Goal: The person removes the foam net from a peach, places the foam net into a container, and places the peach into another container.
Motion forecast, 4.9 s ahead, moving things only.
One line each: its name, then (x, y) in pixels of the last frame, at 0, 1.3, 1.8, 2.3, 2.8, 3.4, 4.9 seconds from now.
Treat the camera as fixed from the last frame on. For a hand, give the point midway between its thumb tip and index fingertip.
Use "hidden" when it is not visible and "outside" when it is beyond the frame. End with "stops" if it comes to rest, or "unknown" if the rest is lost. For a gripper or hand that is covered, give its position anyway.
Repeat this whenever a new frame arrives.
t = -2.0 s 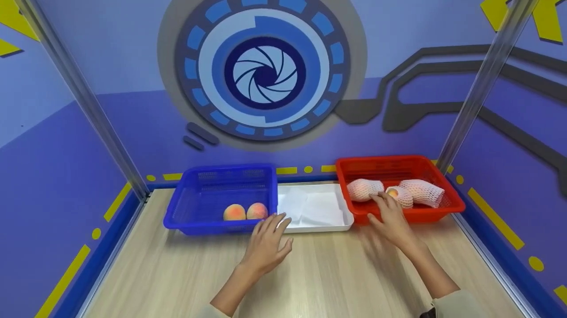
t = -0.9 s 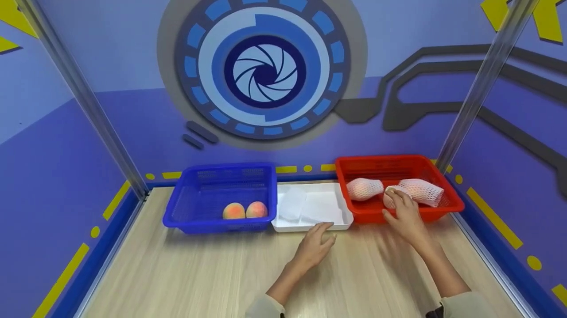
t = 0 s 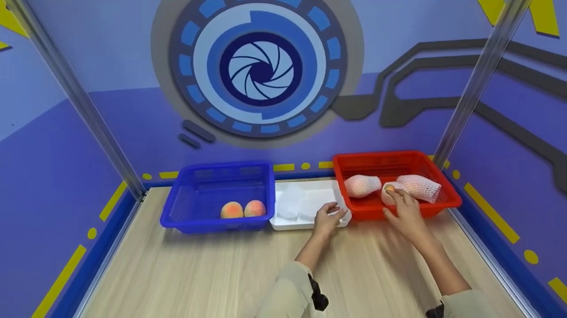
yellow-pink peach: (392, 193) (391, 194) (394, 193) (394, 193) (392, 195) (391, 193) (396, 176)
white foam net sleeve: (392, 193) (391, 194) (395, 194) (395, 194) (392, 196) (391, 193) (395, 177)
right hand: (388, 203) (387, 196) (394, 179) (394, 176) (388, 194) (390, 193) (393, 173)

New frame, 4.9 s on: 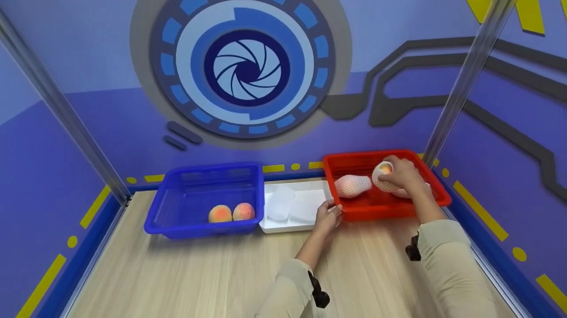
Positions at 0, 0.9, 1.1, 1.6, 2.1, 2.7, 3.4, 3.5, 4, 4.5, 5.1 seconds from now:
yellow-pink peach: (386, 176) (366, 188) (361, 194) (342, 205) (324, 221) (308, 240) (298, 256) stops
white foam net sleeve: (385, 178) (364, 190) (359, 195) (339, 207) (323, 223) (307, 242) (297, 258) (297, 258) (296, 258) (299, 251) (300, 254)
left hand: (343, 208) (338, 209) (329, 214) (299, 225) (281, 233) (268, 238) (269, 232) (270, 231) (267, 224) stops
right hand: (383, 173) (365, 185) (360, 190) (341, 202) (324, 218) (308, 237) (299, 252) (300, 253) (297, 252) (302, 245) (302, 253)

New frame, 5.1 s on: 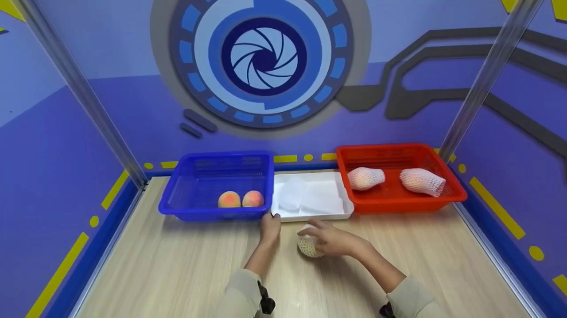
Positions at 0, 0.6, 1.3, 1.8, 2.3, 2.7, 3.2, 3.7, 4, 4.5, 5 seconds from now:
white foam net sleeve: (310, 242) (311, 240) (314, 237) (311, 236) (314, 235) (315, 226) (320, 198) (317, 183) (316, 183) (320, 188) (331, 185)
right hand: (312, 242) (312, 240) (322, 229) (316, 234) (319, 224) (324, 213) (333, 194) (333, 183) (330, 184) (330, 182) (325, 178)

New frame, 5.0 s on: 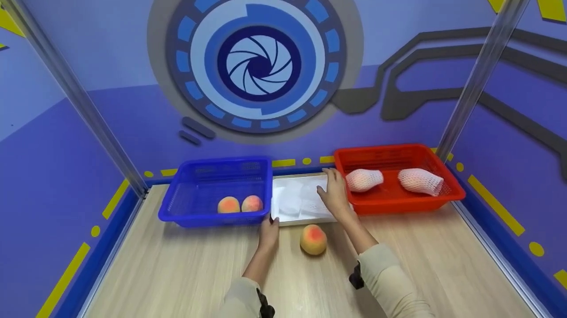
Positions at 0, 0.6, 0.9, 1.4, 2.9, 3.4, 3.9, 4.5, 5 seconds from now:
right hand: (324, 181) (314, 199) (316, 213) (316, 224) (320, 236) (315, 237) (312, 237) stops

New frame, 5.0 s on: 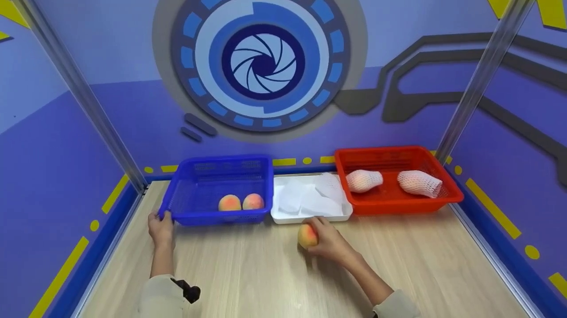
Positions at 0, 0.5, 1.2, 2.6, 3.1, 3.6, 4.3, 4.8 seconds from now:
yellow-pink peach: (309, 235) (305, 230) (299, 221) (272, 207) (269, 204) (258, 191) (252, 162) (247, 171)
right hand: (309, 239) (305, 233) (299, 223) (271, 210) (267, 206) (256, 193) (250, 163) (246, 171)

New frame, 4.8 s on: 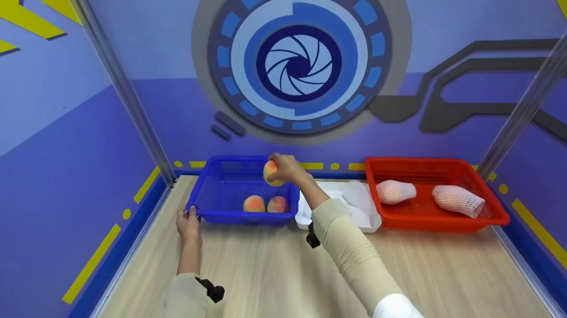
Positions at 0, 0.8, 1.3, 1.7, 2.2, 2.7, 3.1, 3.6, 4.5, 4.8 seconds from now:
yellow-pink peach: (275, 173) (278, 183) (275, 189) stops
left hand: (195, 208) (195, 209) (195, 209) (194, 210) (194, 209) (200, 198) (253, 201) (290, 209) (344, 225) (353, 224)
right hand: (273, 173) (279, 185) (280, 190) (285, 189) (316, 202) (348, 212) (368, 209) (383, 211) (394, 214) (394, 215)

